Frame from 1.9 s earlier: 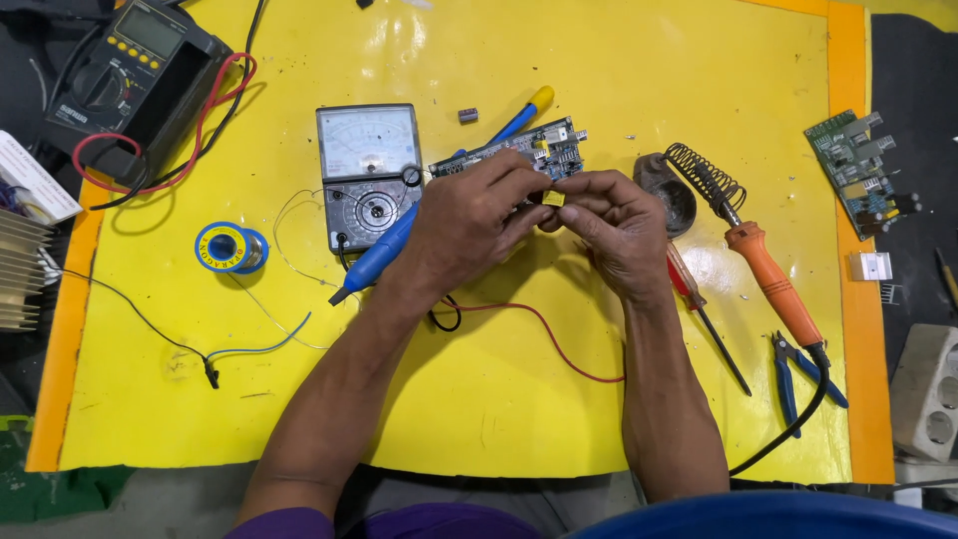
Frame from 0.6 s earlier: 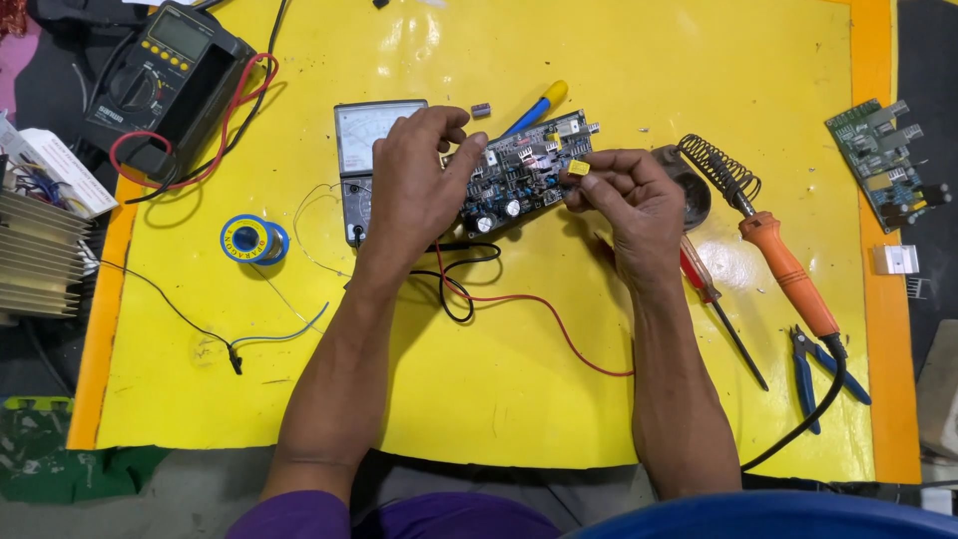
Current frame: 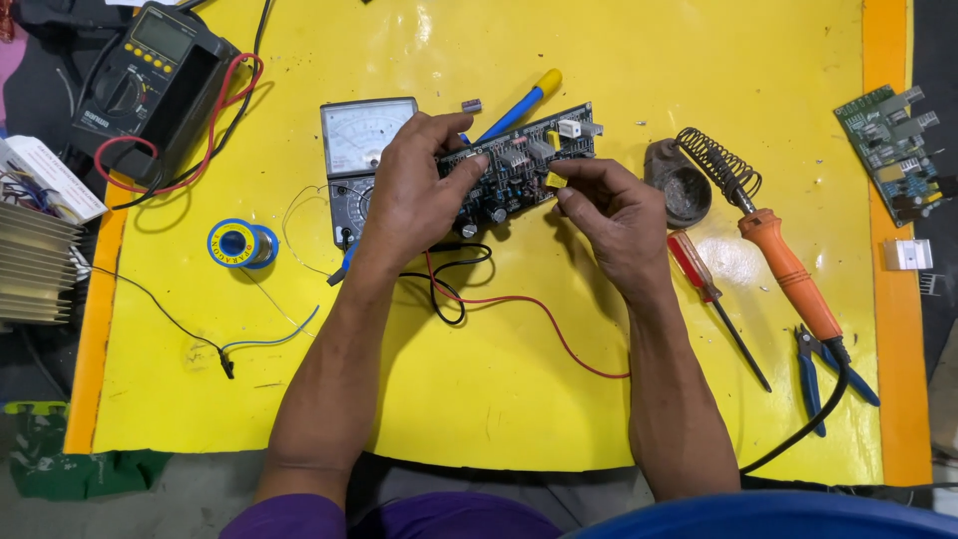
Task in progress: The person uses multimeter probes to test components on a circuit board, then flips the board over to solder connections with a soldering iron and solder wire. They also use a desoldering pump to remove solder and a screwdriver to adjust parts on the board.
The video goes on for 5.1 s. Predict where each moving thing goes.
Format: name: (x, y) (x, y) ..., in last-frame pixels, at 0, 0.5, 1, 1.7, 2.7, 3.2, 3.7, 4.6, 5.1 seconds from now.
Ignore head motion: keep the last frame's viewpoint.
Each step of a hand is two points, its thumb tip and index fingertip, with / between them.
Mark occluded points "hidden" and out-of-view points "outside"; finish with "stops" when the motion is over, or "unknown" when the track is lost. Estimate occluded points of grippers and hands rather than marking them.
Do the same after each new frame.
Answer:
small yellow capacitor: (557, 180) (562, 179) (541, 188) (542, 184) (545, 187) (551, 186) (515, 288) hidden hidden
dark circuit board with capacitors: (512, 172) (517, 170) (518, 180) (533, 190) (533, 198) (533, 198) (530, 191) (543, 189) (543, 189)
red multimeter probe: hidden hidden hidden hidden hidden hidden hidden (618, 168) (447, 289)
left hand: (478, 156)/(466, 119) (483, 167)/(478, 122) (485, 177)/(483, 140) (496, 164)/(502, 148) (534, 195)/(537, 178) (537, 189)/(541, 186) (494, 165)/(492, 152) (510, 299)/(525, 310) (423, 172)/(437, 174)
right hand: (561, 193)/(559, 162) (564, 187)/(562, 161) (543, 195)/(545, 171) (548, 192)/(550, 174) (557, 189)/(554, 183) (558, 190)/(557, 183) (566, 222)/(563, 222) (610, 174)/(622, 170) (438, 274)/(443, 256)

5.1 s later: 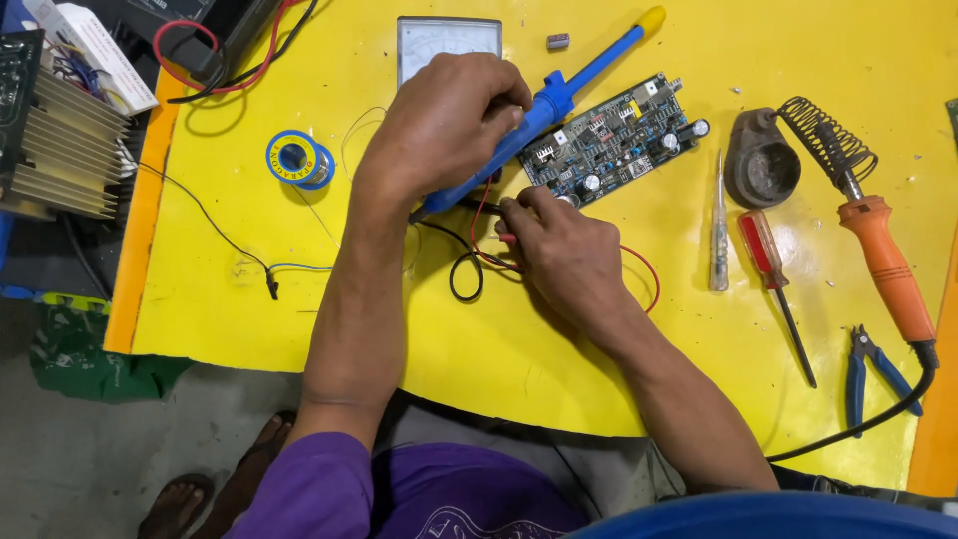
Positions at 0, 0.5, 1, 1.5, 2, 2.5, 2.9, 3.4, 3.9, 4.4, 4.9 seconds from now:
small yellow capacitor: hidden hidden (626, 119) (636, 104) (635, 104) (635, 104) (637, 114) (644, 116) (639, 113) (638, 116) (641, 143)
red multimeter probe: (509, 238) (659, 217) (782, 131) (691, 157) (736, 155) (679, 188) (694, 178) (713, 169) (707, 168) (690, 170) (692, 178)
black multimeter probe: (491, 208) (617, 211) (684, 128) (641, 140) (710, 122) (639, 174) (654, 155) (675, 150) (672, 150) (659, 159) (676, 145)
left hand: (513, 104)/(525, 109) (583, 102)/(592, 98) (627, 120)/(626, 113) (636, 105)/(663, 87) (642, 112)/(661, 100) (635, 97)/(652, 90) (638, 104)/(656, 105) (645, 104)/(661, 106) (638, 95)/(648, 97) (638, 100)/(647, 101) (645, 125)/(657, 123)
right hand: (502, 221)/(508, 203) (639, 234)/(651, 222) (746, 133)/(726, 122) (662, 162)/(652, 160) (696, 154)/(683, 135) (644, 195)/(647, 168) (662, 179)/(663, 158) (679, 172)/(677, 151) (680, 173)/(675, 151) (665, 177)/(657, 156) (650, 159)/(666, 140)

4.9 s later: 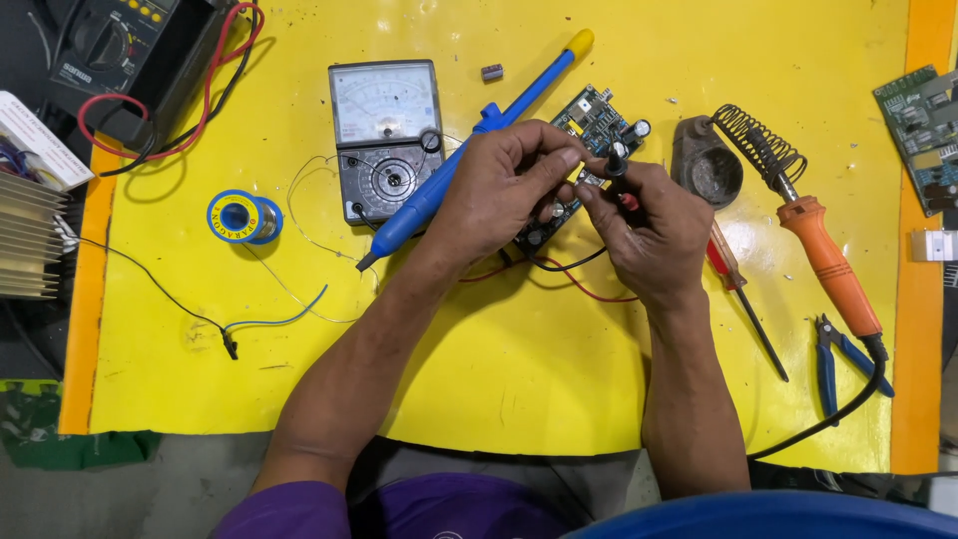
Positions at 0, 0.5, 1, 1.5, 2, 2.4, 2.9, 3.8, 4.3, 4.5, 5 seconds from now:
small yellow capacitor: (576, 171) (577, 174) (585, 157) (565, 142) (571, 149) (572, 151) (580, 156) (583, 159) (582, 156) (580, 157) (573, 149)
red multimeter probe: (629, 201) (632, 205) (643, 183) (615, 182) (605, 181) hidden hidden hidden hidden hidden (601, 165)
black multimeter probe: (614, 166) (620, 175) (636, 152) (595, 156) (586, 158) (586, 183) (585, 183) (581, 192) (583, 191) (584, 191) (581, 174)
left hand: (575, 156)/(587, 152) (576, 157)/(587, 152) (575, 148)/(586, 142) (561, 143)/(581, 121) (568, 151)/(585, 132) (567, 149)/(579, 132) (576, 154)/(588, 141) (578, 157)/(589, 142) (579, 152)/(590, 139) (577, 152)/(588, 139) (568, 145)/(580, 132)
right hand: (587, 185)/(598, 167) (589, 183)/(596, 175) (594, 173)/(599, 155) (583, 182)/(586, 157) (578, 184)/(577, 154) (623, 172)/(600, 133) (598, 172)/(592, 149) (597, 172)/(591, 153) (602, 168)/(592, 152) (612, 160)/(597, 148) (608, 166)/(601, 131)

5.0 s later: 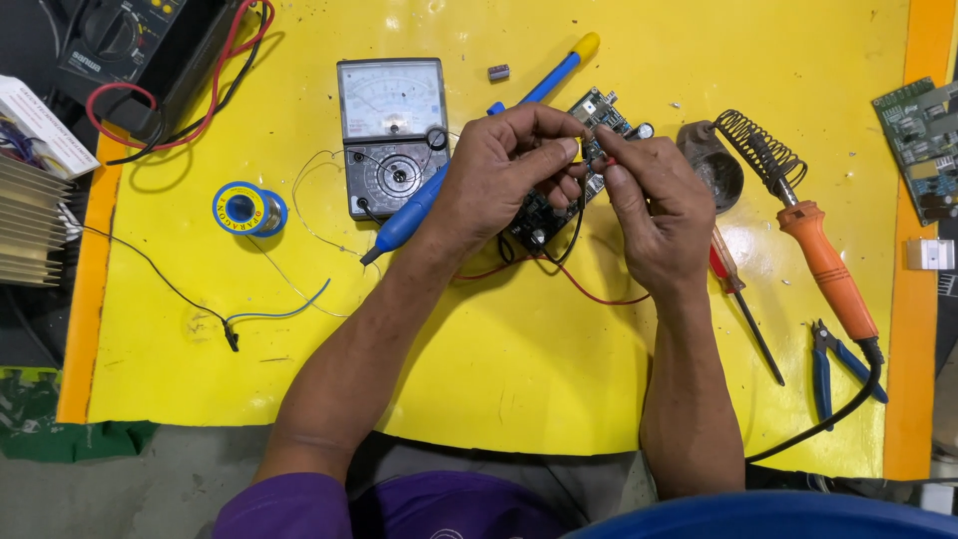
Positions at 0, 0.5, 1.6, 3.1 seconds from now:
right hand: (612, 166)/(606, 131) (594, 173)/(605, 129) (583, 186)/(592, 177) (586, 184)/(591, 176)

